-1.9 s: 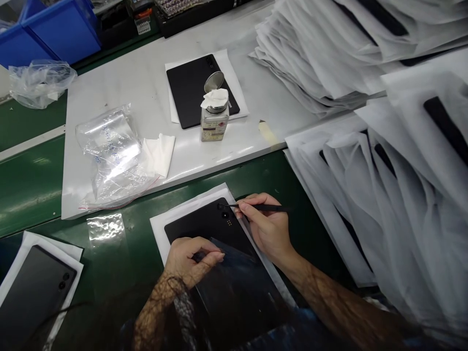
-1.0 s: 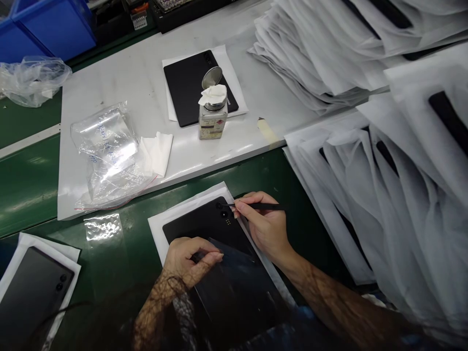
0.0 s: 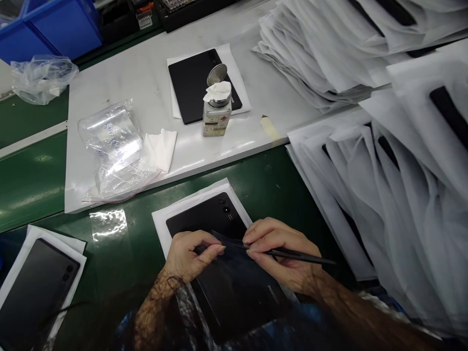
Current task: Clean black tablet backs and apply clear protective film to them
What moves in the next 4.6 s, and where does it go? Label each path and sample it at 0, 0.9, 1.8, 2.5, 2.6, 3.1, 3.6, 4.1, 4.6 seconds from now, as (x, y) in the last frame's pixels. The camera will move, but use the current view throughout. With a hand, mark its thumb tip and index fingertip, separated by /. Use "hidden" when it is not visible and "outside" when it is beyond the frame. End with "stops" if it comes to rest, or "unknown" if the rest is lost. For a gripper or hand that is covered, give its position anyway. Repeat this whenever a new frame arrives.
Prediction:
black tweezers: (287, 254) (265, 208) (267, 229) (260, 217) (261, 218) (265, 215) (247, 206) (234, 199) (246, 200)
right hand: (243, 246)/(248, 256) (239, 201)/(248, 209) (247, 211)/(231, 214) (244, 203)/(223, 203) (245, 205)/(226, 202) (241, 201)/(222, 194) unknown

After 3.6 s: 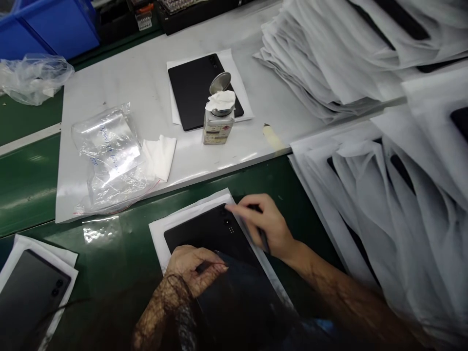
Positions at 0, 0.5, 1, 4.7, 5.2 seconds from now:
black tweezers: (248, 218) (234, 209) (247, 210) (240, 100) (241, 99)

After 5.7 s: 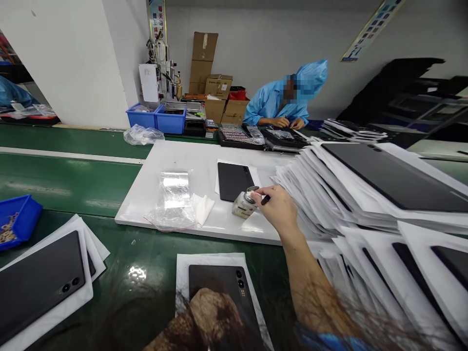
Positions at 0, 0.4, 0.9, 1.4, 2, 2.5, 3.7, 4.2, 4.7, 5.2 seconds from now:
black tweezers: (265, 199) (265, 199) (279, 256) (253, 293) (254, 302) (281, 241) (292, 338) outside (277, 294) (284, 294)
small crumpled white wipe: (252, 195) (251, 196) (254, 238) (233, 271) (231, 279) (257, 216) (254, 195) stops
left hand: (247, 330)/(240, 339) (244, 334)/(231, 332) (246, 343)/(234, 336) (244, 339)/(238, 343) (244, 337)/(239, 346) (243, 333)/(234, 340) (234, 309)/(223, 316) (237, 307)/(225, 318) (231, 308)/(226, 323) (254, 331)/(249, 347)
right hand: (253, 193)/(251, 197) (253, 193)/(251, 196) (260, 239)/(258, 244) (238, 269)/(230, 276) (238, 281)/(231, 288) (260, 216)/(256, 216) (253, 314)/(259, 325) (258, 329)/(265, 344) (253, 273)/(262, 288) (260, 273)/(268, 288)

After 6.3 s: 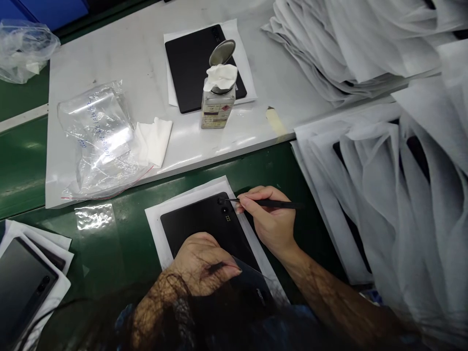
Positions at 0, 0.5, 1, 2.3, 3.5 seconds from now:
black tweezers: (266, 203) (261, 204) (262, 204) (309, 269) (266, 216)
clear plastic film sheet: (240, 291) (241, 288) (241, 287) (216, 277) (221, 283)
left hand: (243, 274)/(239, 278) (241, 271)/(239, 274) (244, 265)/(238, 271) (213, 234)/(213, 247) (217, 245)/(217, 256)
right hand: (236, 193)/(248, 203) (232, 196)/(245, 205) (231, 197)/(243, 205) (252, 253)/(259, 272) (236, 207)/(245, 215)

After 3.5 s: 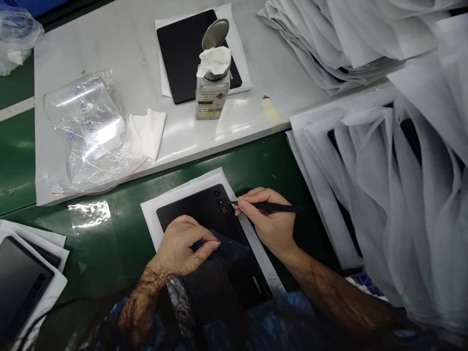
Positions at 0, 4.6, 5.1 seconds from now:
black tweezers: (262, 206) (223, 75) (252, 184)
clear plastic film sheet: (218, 273) hidden (225, 259)
small crumpled white wipe: (214, 61) (206, 66) (216, 174)
right hand: (232, 198)/(242, 205) (208, 64)/(206, 63) (222, 168)/(221, 174)

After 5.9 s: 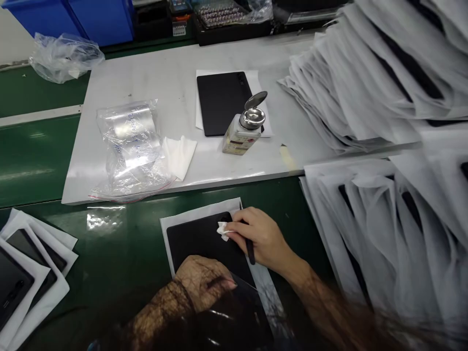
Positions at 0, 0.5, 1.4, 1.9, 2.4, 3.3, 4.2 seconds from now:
black tweezers: (249, 244) (247, 247) (271, 224) (269, 124) (304, 277) (303, 280) (265, 227)
clear plastic film sheet: (233, 310) (234, 311) (228, 312) (213, 288) (207, 290) (213, 299) (215, 301)
small crumpled white wipe: (223, 230) (224, 226) (246, 205) (247, 114) (256, 116) stops
left hand: (239, 285)/(236, 289) (237, 284)/(235, 290) (233, 282)/(235, 290) (210, 242)/(202, 247) (210, 246)/(201, 252) (213, 250)/(205, 257) (214, 258)/(215, 270)
right hand: (227, 219)/(223, 225) (233, 221)/(228, 230) (251, 201)/(246, 206) (250, 99)/(250, 108) (270, 260)/(259, 262) (253, 265)/(268, 284) (235, 215)/(246, 224)

